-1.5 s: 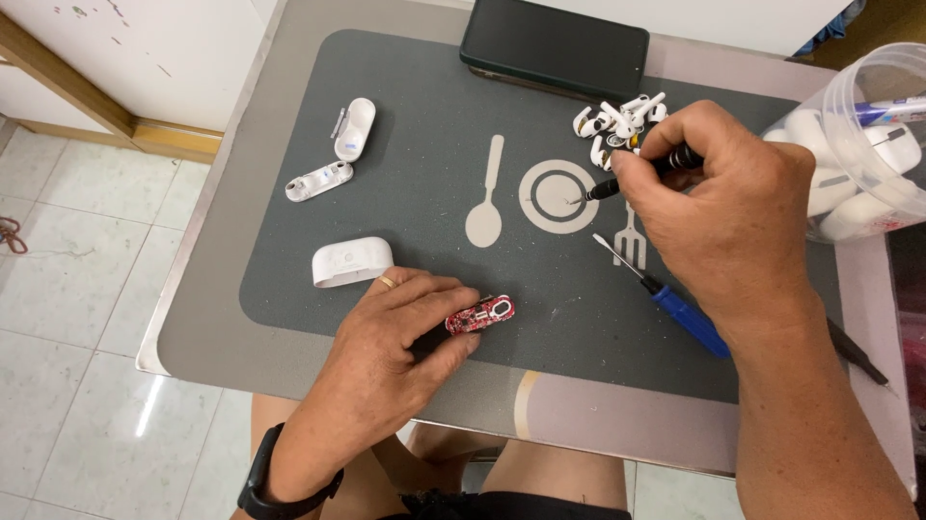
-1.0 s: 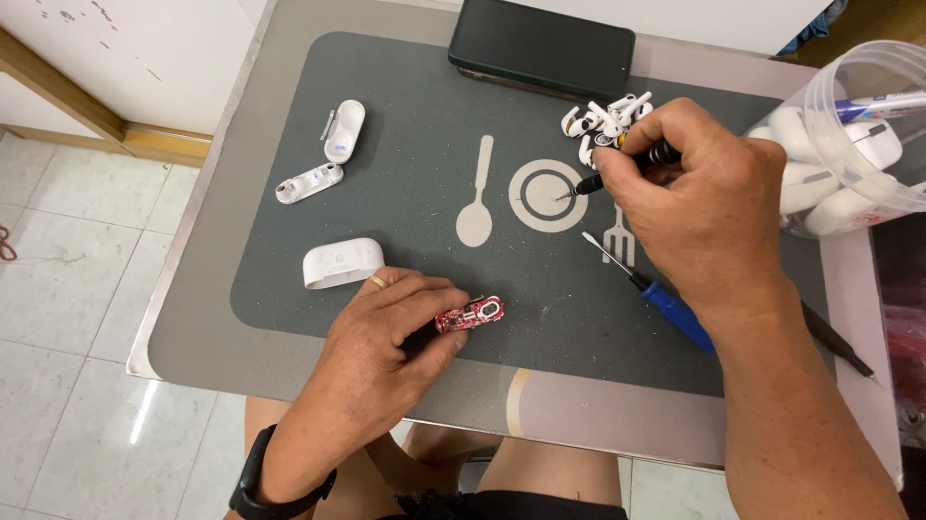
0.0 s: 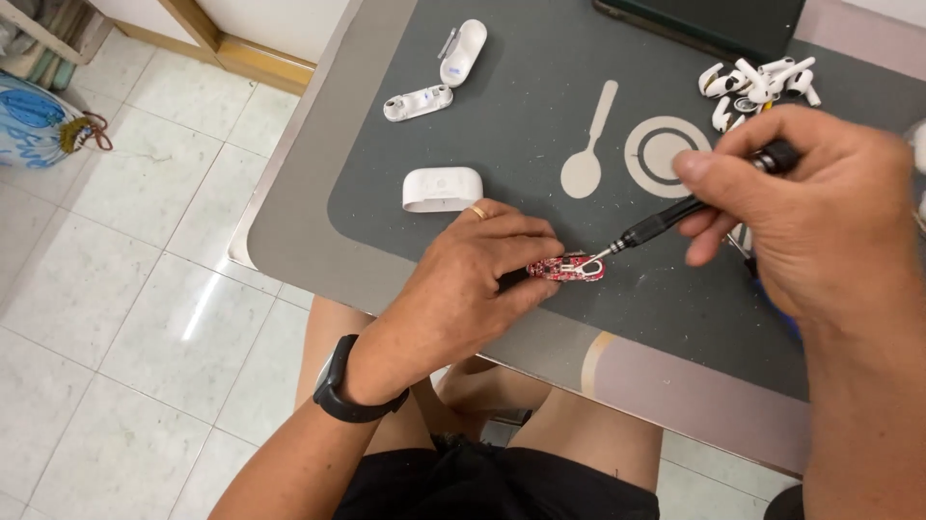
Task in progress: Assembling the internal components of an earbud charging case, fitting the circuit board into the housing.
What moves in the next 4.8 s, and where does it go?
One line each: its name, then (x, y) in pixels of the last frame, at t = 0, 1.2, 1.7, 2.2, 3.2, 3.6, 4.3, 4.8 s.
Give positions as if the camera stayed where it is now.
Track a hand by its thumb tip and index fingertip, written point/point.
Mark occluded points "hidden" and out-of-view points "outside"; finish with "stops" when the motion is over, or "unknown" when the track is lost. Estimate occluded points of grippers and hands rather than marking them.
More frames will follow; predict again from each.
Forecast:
black precision screwdriver: (686, 208) (647, 222) (642, 223) (642, 221) (651, 205) (653, 238) (644, 243) (573, 267)
left hand: (562, 282)/(568, 263) (558, 289)/(573, 235) (557, 289)/(571, 238) (559, 292)/(574, 241) (541, 261)/(546, 251) (546, 252)/(527, 260) (549, 252)/(526, 262) (535, 250)/(522, 264)
right hand: (673, 155)/(712, 176) (631, 172)/(666, 195) (629, 171)/(662, 195) (629, 172)/(664, 195) (651, 162)/(684, 177) (644, 195)/(683, 206) (631, 209)/(667, 219) (582, 283)/(604, 302)

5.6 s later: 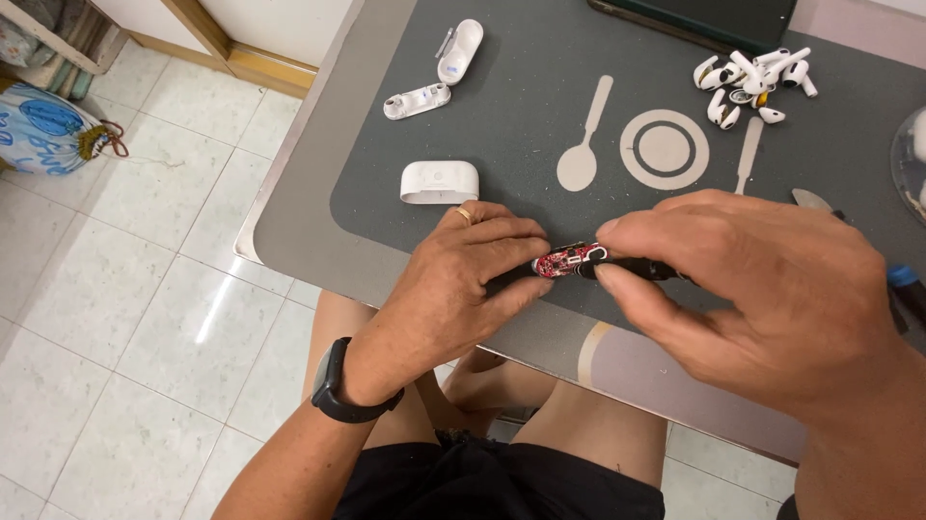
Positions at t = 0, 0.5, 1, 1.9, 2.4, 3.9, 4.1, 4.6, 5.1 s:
black precision screwdriver: (637, 267) (611, 283) (588, 300) (542, 332) (547, 336) (565, 294) (554, 304) (528, 297) (591, 268)
red circuit board assembly: (570, 260) (564, 262) (541, 269) (550, 265) (551, 267) (566, 265) (570, 260) (574, 264) (567, 259)
left hand: (553, 282)/(556, 257) (551, 281)/(555, 262) (547, 283)/(549, 269) (550, 284)/(537, 274) (547, 285)/(531, 284) (561, 283)/(568, 257) (554, 275)/(551, 266) (543, 267)/(554, 274) (544, 270)/(536, 283)
right hand: (608, 237)/(611, 241) (602, 260)/(577, 261) (547, 261)/(549, 277) (549, 267)/(544, 284) (560, 286)/(509, 272) (581, 285)/(598, 272) (540, 288)/(642, 287) (551, 276)/(605, 260) (549, 292)/(603, 260)

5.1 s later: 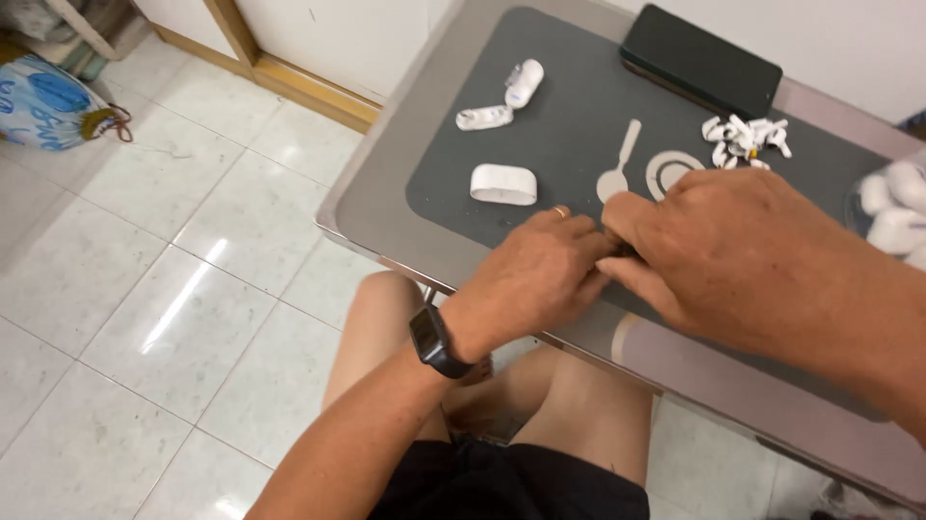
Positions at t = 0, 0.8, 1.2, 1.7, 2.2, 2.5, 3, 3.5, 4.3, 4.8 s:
black precision screwdriver: (661, 246) (697, 239) (740, 226) stops
white charging case outer housing: (503, 183) (503, 183) (514, 185) (519, 206) stops
white case lid with metal hinge: (524, 82) (524, 82) (524, 82) (524, 82) (524, 82) (524, 82) (569, 91) (642, 128) (609, 169) (630, 155)
white inner earbud tray: (485, 117) (485, 117) (485, 117) (485, 117) (483, 152) (498, 85) (537, 90) (559, 86) (519, 169) (472, 174)
left hand: (602, 258)/(591, 270) (590, 274)/(593, 232) (517, 177)/(516, 148) (489, 151)/(496, 133) (472, 156)/(486, 144) (495, 109)/(501, 100) (567, 110)/(562, 97) (575, 33)/(604, 36) (522, 151)/(541, 121) (470, 183)/(485, 147)
right hand: (612, 273)/(662, 246) (718, 267)/(691, 258) (710, 257)/(699, 248) (710, 158)/(696, 138) (745, 156)/(742, 104) (646, 132)/(632, 105) (689, 118)/(646, 135) (658, 130)/(641, 104) (619, 166)/(602, 145) (650, 153)/(626, 130)

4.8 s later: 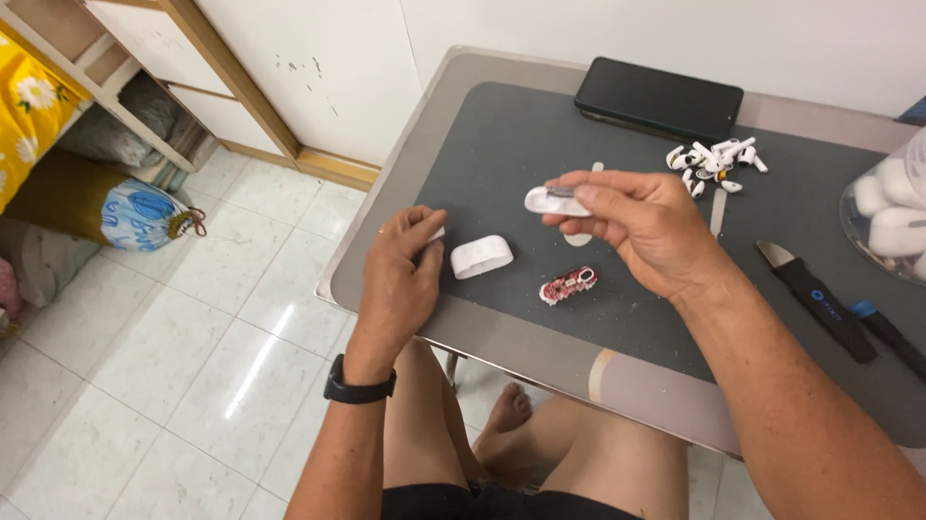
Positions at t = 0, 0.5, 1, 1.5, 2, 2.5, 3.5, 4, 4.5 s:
red circuit board assembly: (569, 285) (569, 285) (569, 285) (569, 285) (569, 285) (569, 285) (558, 264) (540, 254) (532, 256)
white charging case outer housing: (480, 257) (480, 257) (480, 257) (480, 257) (480, 257) (480, 257) (486, 248) (467, 237) (468, 234)
white case lid with metal hinge: (560, 201) (554, 212) (554, 226) (557, 226) (558, 226) (568, 225) (569, 214) stops
white inner earbud tray: (435, 234) (413, 217) (419, 230) (426, 218) (436, 221) (458, 227) (440, 229) stops
left hand: (437, 241)/(445, 209) (413, 223)/(419, 195) (433, 244)/(411, 196) (417, 231)/(427, 210) (421, 226)/(438, 213) (454, 239)/(465, 219) (482, 277)/(479, 235) (458, 258)/(459, 221) (451, 252)/(460, 227)
right hand: (578, 195)/(561, 177) (570, 202)/(552, 195) (562, 215)/(548, 211) (565, 215)/(550, 212) (564, 227)/(558, 203) (581, 217)/(577, 205) (568, 286)/(559, 263) (552, 261)/(540, 248) (546, 256)/(528, 244)

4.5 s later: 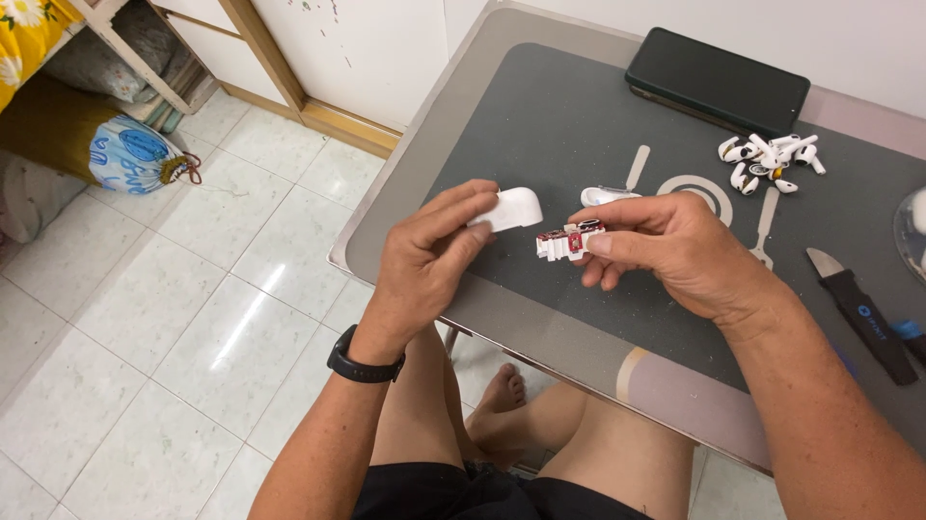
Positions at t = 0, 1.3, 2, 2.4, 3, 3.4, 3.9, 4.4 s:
red circuit board assembly: (570, 241) (543, 250) (542, 246) (545, 244) (543, 261) (532, 265) (534, 254) (542, 256)
white charging case outer housing: (505, 211) (537, 223) (543, 225) (535, 227) (539, 246) (532, 252) (532, 239) (542, 241)
left hand: (485, 229)/(499, 201) (521, 231)/(525, 208) (539, 275)/(537, 209) (538, 260)/(528, 203) (535, 274)/(538, 223) (546, 274)/(548, 227) (534, 257)/(538, 214) (534, 253)/(543, 221)
right hand: (587, 242)/(566, 228) (562, 255)/(551, 197) (565, 243)/(557, 196) (567, 255)/(557, 204) (560, 274)/(548, 227) (557, 276)/(543, 233) (554, 257)/(543, 220) (553, 259)/(542, 231)

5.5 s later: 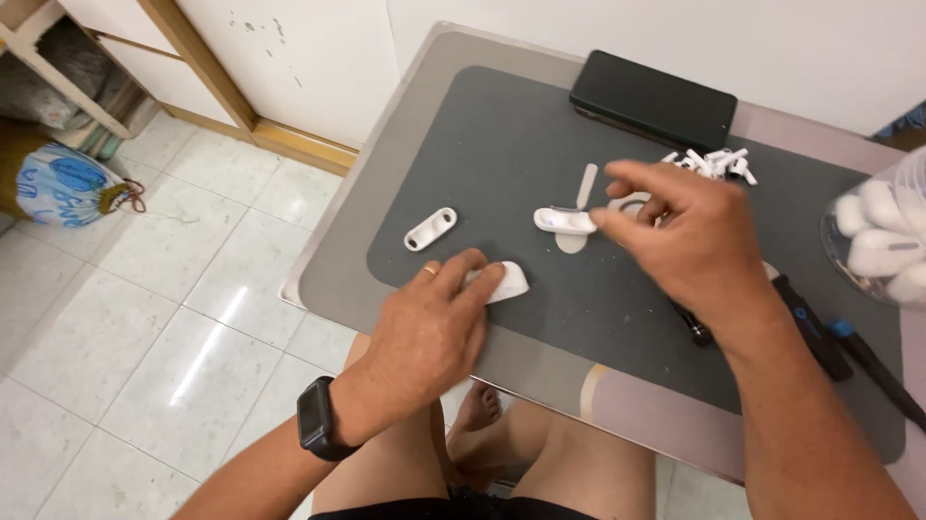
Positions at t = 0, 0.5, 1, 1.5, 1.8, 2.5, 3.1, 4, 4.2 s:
white case lid with metal hinge: (564, 220) (565, 220) (559, 231) (557, 231) (557, 231) (572, 196) (617, 174) (619, 165) (621, 144)
white inner earbud tray: (430, 230) (432, 228) (548, 141) (604, 177) (573, 145) (555, 125) (569, 126) (573, 130) (579, 131)
left hand: (469, 303)/(498, 272) (437, 243)/(423, 221) (536, 148)/(558, 124) (585, 176)/(618, 149) (551, 161)/(570, 113) (541, 139)/(545, 102) (547, 141)/(558, 102) (564, 137)/(565, 137) (567, 130)/(575, 129)
right hand: (603, 213)/(603, 175) (552, 229)/(579, 204) (556, 243)/(566, 197) (615, 173)/(594, 162) (575, 209)/(601, 172) (586, 215)/(578, 183) (622, 185)/(663, 123) (626, 187)/(638, 149) (631, 187)/(640, 140)

